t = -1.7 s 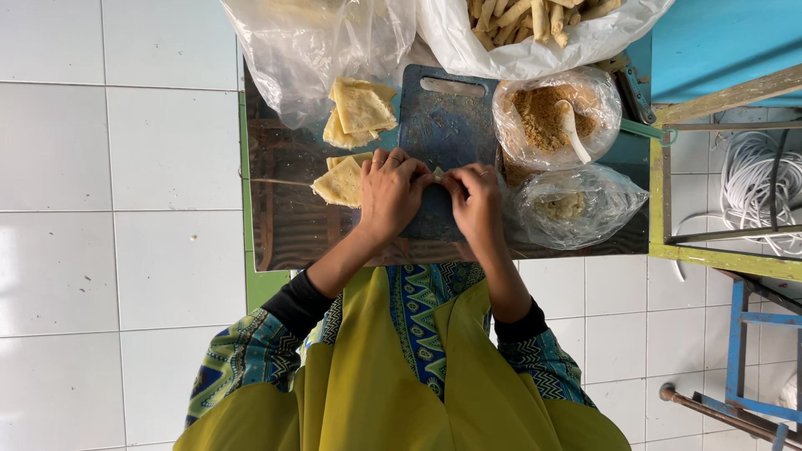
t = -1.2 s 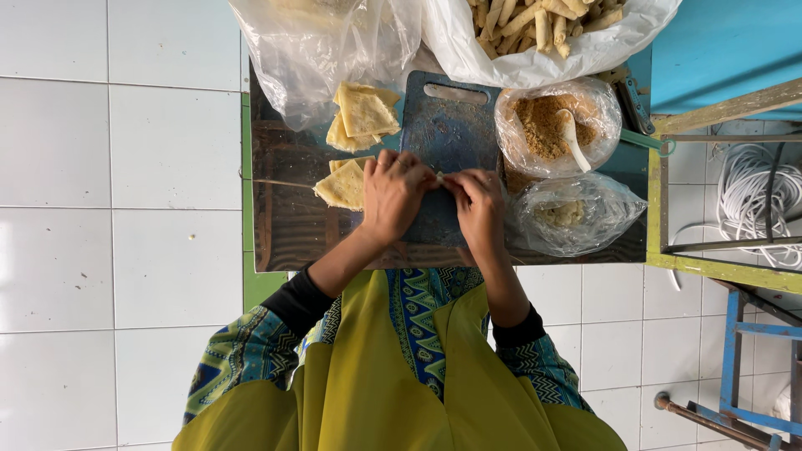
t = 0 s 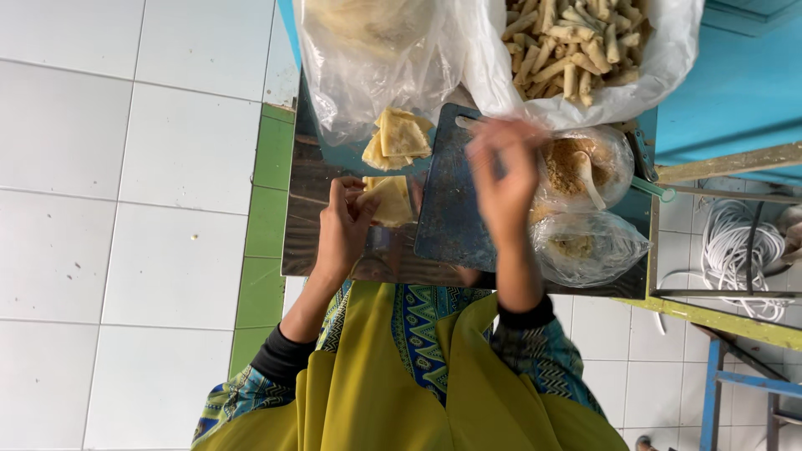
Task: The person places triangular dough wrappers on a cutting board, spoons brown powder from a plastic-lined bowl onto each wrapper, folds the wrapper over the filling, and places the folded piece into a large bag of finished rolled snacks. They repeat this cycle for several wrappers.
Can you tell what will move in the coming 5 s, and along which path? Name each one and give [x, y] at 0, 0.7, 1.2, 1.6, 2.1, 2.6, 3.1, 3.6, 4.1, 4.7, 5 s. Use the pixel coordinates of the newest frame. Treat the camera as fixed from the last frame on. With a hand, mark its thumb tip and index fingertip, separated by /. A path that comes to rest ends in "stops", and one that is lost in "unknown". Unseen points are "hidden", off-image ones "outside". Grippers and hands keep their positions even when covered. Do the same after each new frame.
stack of yellow dough wrappers: [388, 203] [382, 193] [390, 200] [402, 197] [425, 210] [426, 212] [429, 215] [412, 205] [405, 203] [422, 206] [423, 209]
triangular dough wrapper: hidden hidden [408, 195] [512, 168] [474, 178] stops
triangular dough wrapper: hidden hidden hidden hidden hidden hidden [434, 212] [480, 198] [468, 185] stops
left hand: [374, 198]/[361, 186] [377, 208]/[365, 176] [378, 203]/[359, 186] [377, 193]/[365, 181] [409, 220]/[411, 206] [420, 222]/[409, 206] [420, 225]/[396, 212] [388, 206]/[367, 199] [387, 205]/[367, 199] [403, 212]/[376, 202] [409, 221]/[379, 212]
right hand: [475, 142]/[482, 139] [396, 209]/[399, 198] [413, 201]/[409, 194] [522, 174]/[521, 173] [427, 222]/[439, 211] [439, 221]/[436, 214] [442, 224]/[441, 218] [503, 203]/[496, 192] [471, 203]/[462, 184] [458, 200]/[462, 188] [429, 222]/[432, 211]

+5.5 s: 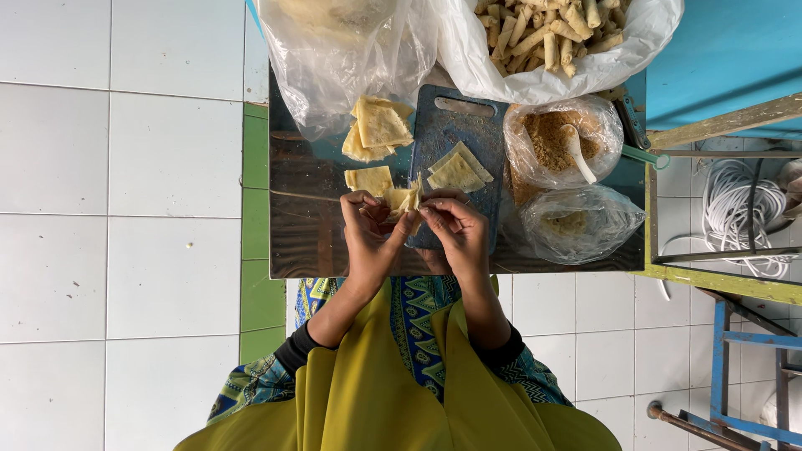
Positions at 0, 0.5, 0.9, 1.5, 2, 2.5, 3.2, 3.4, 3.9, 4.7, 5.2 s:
stack of yellow dough wrappers: [405, 202] [406, 202] [405, 202] [384, 201] [383, 198] [358, 193] [351, 206] [366, 211] [332, 192] [356, 209] [365, 206]
triangular dough wrapper: hidden hidden [418, 194] [427, 195] [435, 201] [449, 178] [454, 182] stops
folded dough wrapper scrap: hidden hidden hidden hidden hidden hidden hidden [371, 196] [388, 188] [381, 185] [381, 185]
left hand: [409, 215]/[376, 203] [410, 214]/[377, 200] [404, 213]/[374, 200] [379, 201]/[349, 202] [366, 200]/[341, 199] [340, 194]/[318, 198] [337, 205]/[315, 206] [358, 207]/[332, 201] [317, 200]/[297, 187] [346, 216]/[319, 189] [356, 215]/[355, 202]
right hand: [427, 213]/[424, 206] [425, 211]/[423, 206] [421, 212]/[420, 204] [454, 191]/[440, 185] [440, 198]/[451, 179] [450, 180]/[472, 149] [423, 193]/[440, 165] [389, 205]/[387, 185] [395, 167]/[393, 163] [401, 165]/[394, 149] [383, 212]/[373, 200]

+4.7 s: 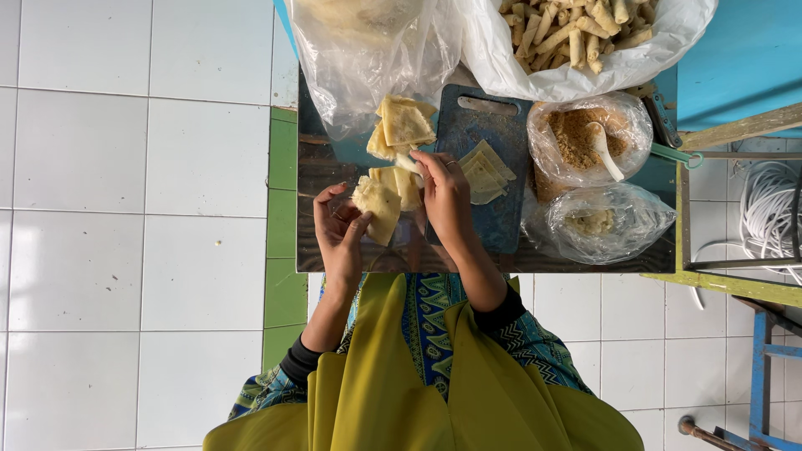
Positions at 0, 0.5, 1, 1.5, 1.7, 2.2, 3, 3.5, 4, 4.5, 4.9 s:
stack of yellow dough wrappers: [377, 208] [386, 205] [398, 205] [412, 213] [423, 214] [424, 206] [426, 207] [414, 217] [370, 205] [373, 204] [378, 208]
triangular dough wrapper: hidden hidden [435, 194] [489, 193] [475, 185] stops
triangular dough wrapper: hidden hidden hidden hidden hidden hidden [446, 197] [459, 203] [507, 197] [475, 189] [475, 189]
left hand: [368, 215]/[342, 188] [378, 214]/[377, 201] [374, 215]/[381, 210] [384, 212]/[387, 216] [405, 210]/[407, 212] [436, 217]/[412, 188] [434, 220]/[402, 178] [409, 220]/[391, 176] [363, 208]/[340, 169] [376, 207]/[345, 173] [386, 211]/[358, 176]
right hand: [423, 165]/[416, 149] [404, 211]/[395, 199] [458, 197]/[453, 193] [509, 186]/[508, 179] [489, 195]/[491, 184] [452, 214]/[451, 205] [452, 217]/[451, 207] [486, 205]/[481, 198] [531, 193]/[530, 191] [473, 204]/[472, 190] [464, 203]/[467, 180]

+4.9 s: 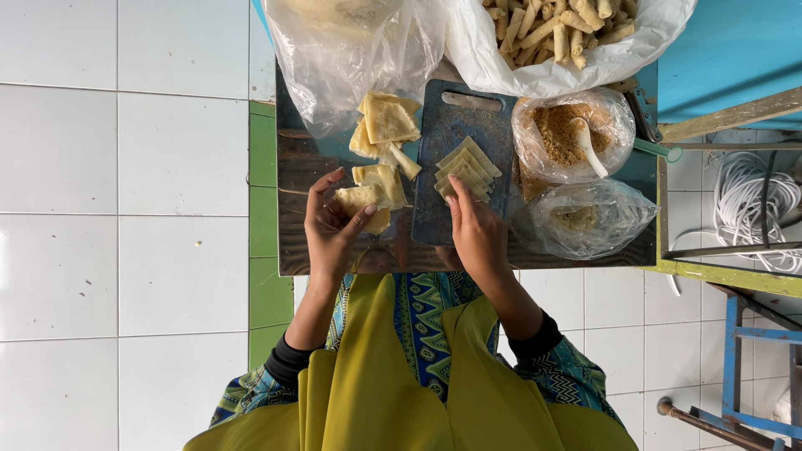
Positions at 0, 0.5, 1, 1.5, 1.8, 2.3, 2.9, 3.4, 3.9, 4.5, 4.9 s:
stack of yellow dough wrappers: [363, 205] [346, 200] [360, 197] [365, 202] [365, 204] [367, 203] [343, 194] [373, 198] hidden hidden hidden
triangular dough wrapper: hidden hidden hidden hidden hidden hidden hidden [403, 200] [489, 189] [462, 198] [460, 200]
triangular dough wrapper: hidden hidden hidden hidden hidden hidden hidden hidden [367, 208] [369, 213] [444, 221]
torn dough wrapper: hidden [378, 179] [379, 161] stops
ragged dough wrapper: hidden hidden hidden hidden [376, 200] [404, 200] [378, 185] [380, 189] stops
left hand: [372, 208]/[342, 173] [321, 198]/[310, 171] [339, 214]/[318, 177] [358, 213]/[329, 176] [377, 217]/[338, 179] [356, 212]/[330, 179] [320, 210]/[324, 201] [346, 211]/[354, 207] [330, 218]/[338, 214] [360, 221]/[353, 211] [435, 217]/[435, 207]
right hand: [450, 199]/[453, 176] [395, 178]/[391, 168] [365, 210]/[364, 200] [380, 205]/[380, 197] [383, 213]/[382, 202] [428, 192]/[423, 187] [372, 196]/[379, 181] [415, 194]/[407, 188] [504, 188]/[507, 180] [459, 209]/[455, 189] [458, 216]/[460, 199]

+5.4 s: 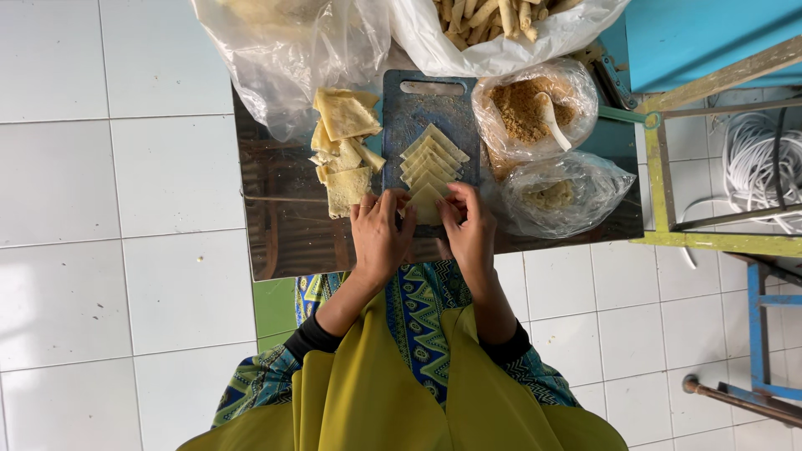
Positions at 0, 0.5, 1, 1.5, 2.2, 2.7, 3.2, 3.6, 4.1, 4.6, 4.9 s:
left hand: [412, 207]/[405, 199] [404, 213]/[398, 204] [497, 192]/[519, 220] [486, 193]/[511, 208] [417, 198]/[409, 184] [430, 194]/[418, 179] [427, 192]/[417, 171] [431, 192]/[417, 168] [432, 195]/[420, 153] [432, 196]/[431, 170] [431, 199]/[429, 180]
right hand: [440, 202]/[450, 185] [498, 209]/[504, 197] [528, 225]/[523, 207] [538, 226]/[530, 210] [434, 218]/[432, 184] [473, 191]/[459, 180] [483, 184]/[461, 178] [480, 190]/[442, 186] [504, 145]/[444, 134] [497, 164]/[454, 140] [481, 179]/[434, 168]

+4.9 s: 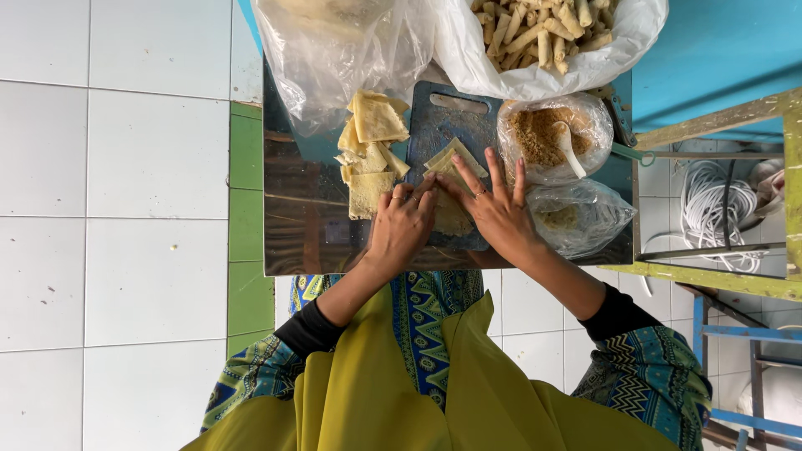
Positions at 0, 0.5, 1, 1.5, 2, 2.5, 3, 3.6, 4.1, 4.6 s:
left hand: [431, 209]/[431, 191] [423, 209]/[424, 191] [466, 238]/[472, 223] [494, 198]/[520, 215] [433, 218]/[433, 208] [427, 181]/[417, 173] stops
right hand: [480, 195]/[436, 180] [489, 186]/[476, 160] [550, 247]/[532, 220] [525, 245]/[515, 228] [486, 222]/[469, 206] [476, 193]/[469, 185] [490, 169]/[433, 158] [479, 192]/[433, 176] [490, 165]/[461, 130] [490, 176]/[477, 142]

